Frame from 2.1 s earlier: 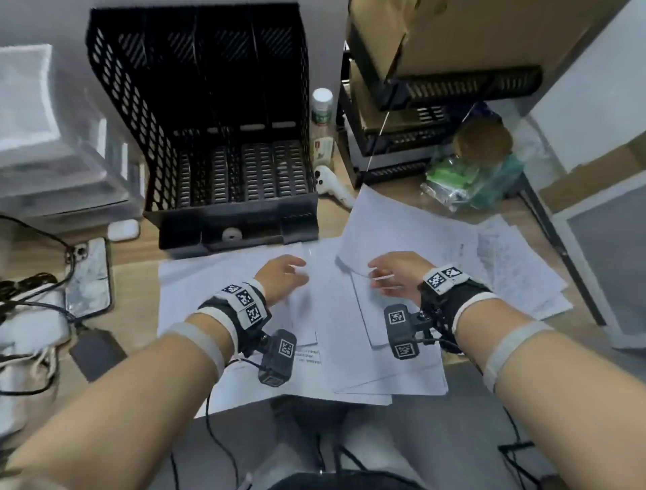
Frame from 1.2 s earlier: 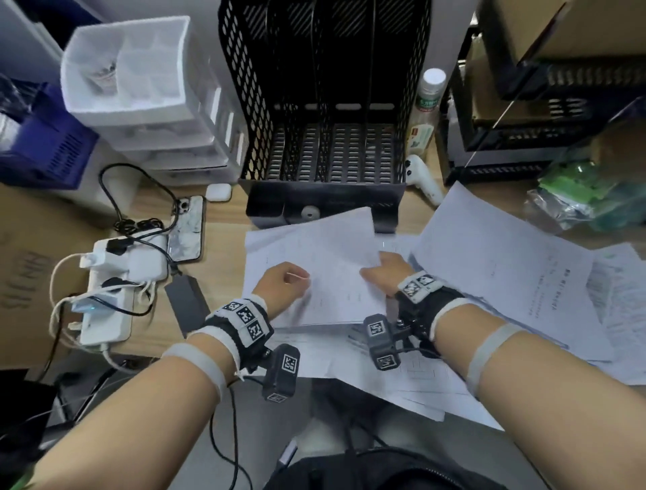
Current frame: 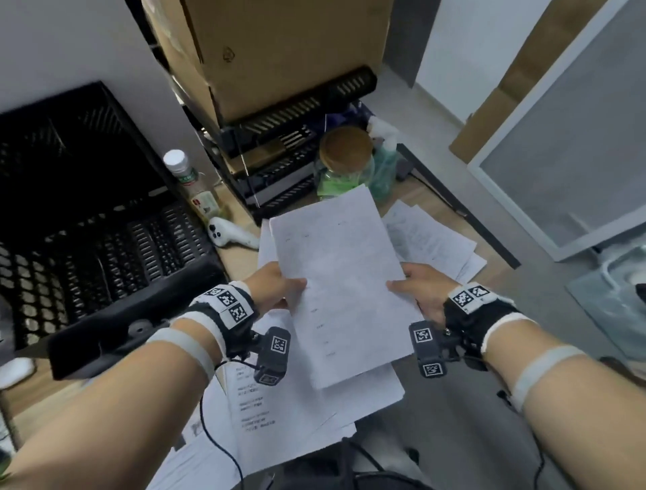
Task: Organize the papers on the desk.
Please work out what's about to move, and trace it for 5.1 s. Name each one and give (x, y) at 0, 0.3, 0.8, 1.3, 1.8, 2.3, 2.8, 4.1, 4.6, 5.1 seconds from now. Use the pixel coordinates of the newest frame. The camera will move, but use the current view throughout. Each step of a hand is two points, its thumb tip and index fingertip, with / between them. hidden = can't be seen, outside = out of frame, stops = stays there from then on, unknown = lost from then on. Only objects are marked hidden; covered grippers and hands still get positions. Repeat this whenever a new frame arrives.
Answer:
white contract paper stack: (345, 283) (414, 280) (429, 285) (434, 313) (303, 308) (255, 326) (263, 321) (278, 335) (284, 339) (293, 342)
white document with short text: (268, 242) (310, 262) (313, 267) (330, 300) (392, 280) (356, 285) (385, 288) hidden hidden hidden
white contract with title page: hidden hidden hidden hidden hidden hidden hidden (372, 277) (429, 272) hidden
left hand: (305, 282)/(311, 272) (281, 268)/(261, 252) (265, 284)/(268, 271) (299, 302)/(290, 320) (266, 303)/(268, 285) (211, 329)/(218, 306) (218, 325)/(228, 305) (242, 337)/(244, 334) (243, 340)/(226, 302) (265, 351)/(251, 324)
right hand: (385, 286)/(379, 278) (453, 301)/(449, 297) (461, 306)/(463, 313) (468, 341)/(465, 344) (373, 317)/(374, 323) (342, 318)/(353, 320) (413, 319)/(418, 309) (369, 319)/(376, 326) (449, 295)/(450, 284) (340, 336)/(342, 310)

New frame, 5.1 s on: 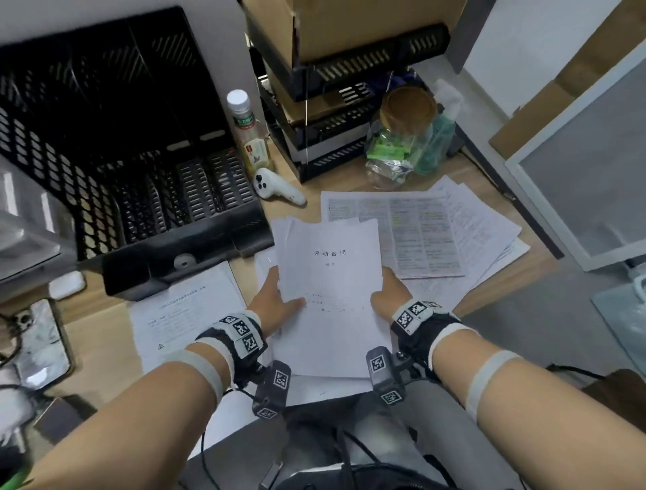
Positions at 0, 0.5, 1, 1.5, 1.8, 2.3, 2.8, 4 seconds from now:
white contract paper stack: (330, 295) (370, 313) (400, 305) (398, 310) (401, 305) (419, 301) (405, 286) (375, 288)
table sheet with dark stripe: (407, 329) (407, 329) (301, 314) (322, 292) (328, 290) (327, 296) (256, 321) (242, 322)
left hand: (305, 297)/(293, 272) (332, 320)/(334, 294) (300, 309)/(273, 293) (317, 309)/(329, 295) (328, 305)/(339, 300) (294, 301)/(303, 286) (219, 320)/(183, 309) (319, 245)/(329, 246)
right hand: (377, 295)/(379, 273) (393, 287)/(397, 280) (431, 288)/(432, 283) (433, 285)/(433, 279) (436, 282)/(437, 277) (456, 282)/(455, 281) (438, 261)/(434, 258) (396, 253)/(395, 246)

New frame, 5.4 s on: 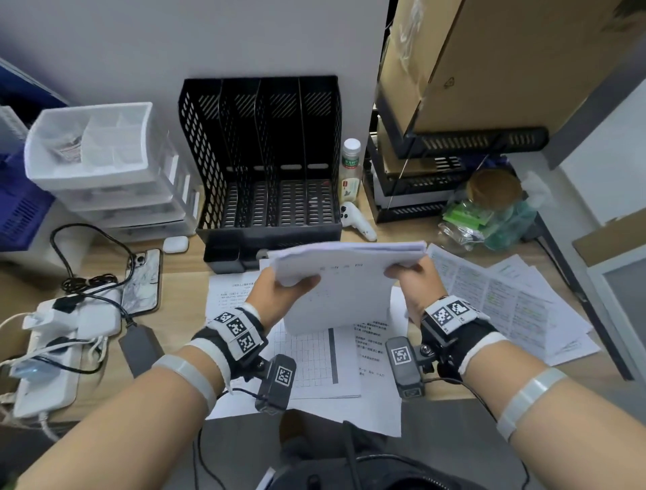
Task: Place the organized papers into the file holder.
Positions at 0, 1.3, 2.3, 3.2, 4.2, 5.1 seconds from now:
white contract paper stack: (341, 283) (182, 154) (143, 120) (173, 81) (184, 146) (213, 181)
table sheet with dark stripe: (318, 362) (318, 362) (318, 362) (318, 362) (318, 362) (298, 326)
left hand: (320, 274)/(316, 260) (177, 183)/(165, 194) (141, 150)/(163, 150) (189, 142)/(186, 113) (209, 193)/(204, 191) (263, 319)/(251, 306)
right hand: (389, 274)/(381, 262) (285, 202)/(292, 170) (177, 182)/(195, 152) (176, 110)/(179, 96) (202, 191)/(188, 148) (354, 309)/(341, 304)

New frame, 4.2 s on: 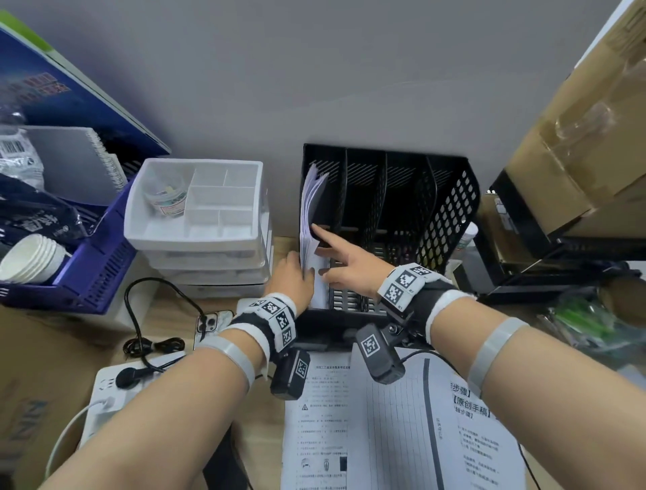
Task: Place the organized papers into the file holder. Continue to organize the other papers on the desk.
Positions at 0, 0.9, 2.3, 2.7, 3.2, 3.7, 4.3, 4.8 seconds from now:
white contract paper stack: (314, 227) (326, 254) stops
table sheet with dark stripe: (404, 424) (412, 442) (388, 429) (376, 434) (384, 454) (388, 465) hidden hidden
printed sheets with bold heading: (482, 434) (482, 434) (462, 476) (453, 465) (484, 444) (474, 451) (452, 468) (450, 449)
left hand: (312, 267)/(301, 261) (364, 428)/(342, 402) (354, 424)/(351, 407) (343, 436)/(349, 418) (345, 450)/(352, 433) (379, 435)/(384, 443) (417, 481)/(432, 460) (404, 453)/(407, 445)
right hand: (324, 278)/(310, 226) (472, 428)/(454, 418) outside outside outside/(545, 469) outside/(529, 477) outside/(524, 476) (530, 467)/(521, 442)

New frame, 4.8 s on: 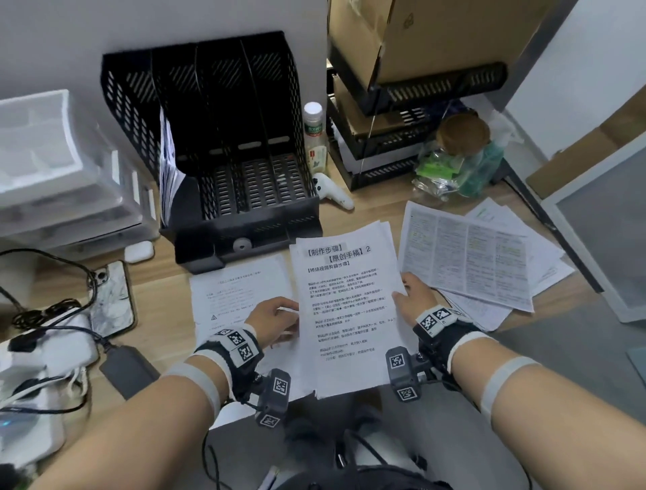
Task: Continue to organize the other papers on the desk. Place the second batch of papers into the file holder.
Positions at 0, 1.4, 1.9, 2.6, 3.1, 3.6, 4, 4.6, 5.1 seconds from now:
white contract paper stack: (169, 172) (169, 172) (169, 172) (169, 172) (129, 133) (126, 117) (124, 103) (145, 127) (186, 178)
printed sheets with bold heading: (348, 308) (364, 307) (327, 203) (212, 111) (186, 117) (156, 130) (168, 101) (185, 124) (215, 175)
left hand: (294, 317)/(299, 312) (321, 313)/(305, 296) (307, 209)/(310, 195) (235, 112)/(220, 83) (160, 194)/(146, 167) (101, 161)/(116, 154) (89, 120)/(100, 102) (114, 148)/(118, 133) (246, 126)/(251, 118)
right hand: (398, 293)/(395, 280) (408, 298)/(392, 292) (382, 181)/(373, 169) (258, 175)/(242, 113) (240, 173)/(220, 125) (223, 184)/(205, 146) (197, 170)/(201, 156) (189, 185)/(201, 168) (259, 195)/(260, 184)

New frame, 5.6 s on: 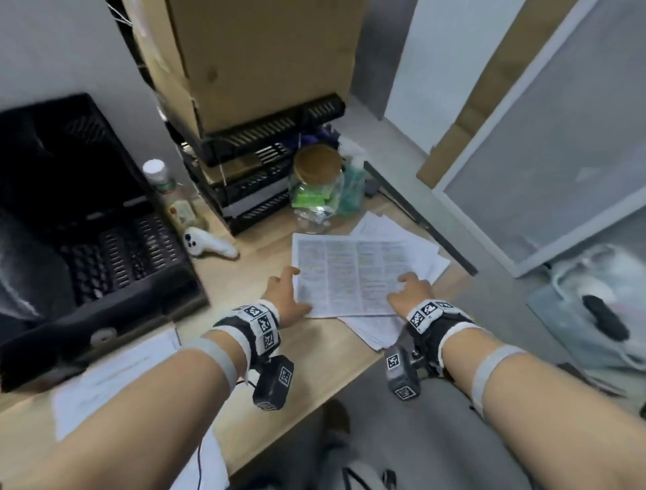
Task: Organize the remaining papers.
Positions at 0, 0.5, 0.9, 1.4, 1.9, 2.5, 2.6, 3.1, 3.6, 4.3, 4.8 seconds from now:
dense notes with green highlights: (351, 275) (360, 274) (365, 272) (286, 297) (270, 304) (261, 314) (252, 315) (252, 293) (252, 293) (252, 293) hidden
dense notes with pink highlights: (409, 253) (409, 253) (409, 253) (384, 272) (379, 273) (368, 274) (340, 286) (344, 298) (355, 295) (327, 307) (281, 307)
left hand: (309, 309)/(295, 275) (316, 313)/(316, 299) (327, 310)/(324, 298) (233, 317)/(234, 309) (221, 345)/(218, 333) (213, 349)/(215, 335) (226, 346)/(219, 335) (253, 326)/(247, 305) (301, 346)/(303, 322) (268, 326)/(281, 305) (225, 332)/(224, 331)
right hand: (389, 297)/(396, 282) (417, 290)/(417, 287) (393, 298)/(386, 290) (378, 309)/(409, 313) (383, 340)/(384, 334) (388, 338)/(387, 323) (355, 352)/(354, 331) (373, 343)/(375, 346) (395, 332)/(392, 328) (350, 358)/(346, 349) (381, 333)/(390, 339)

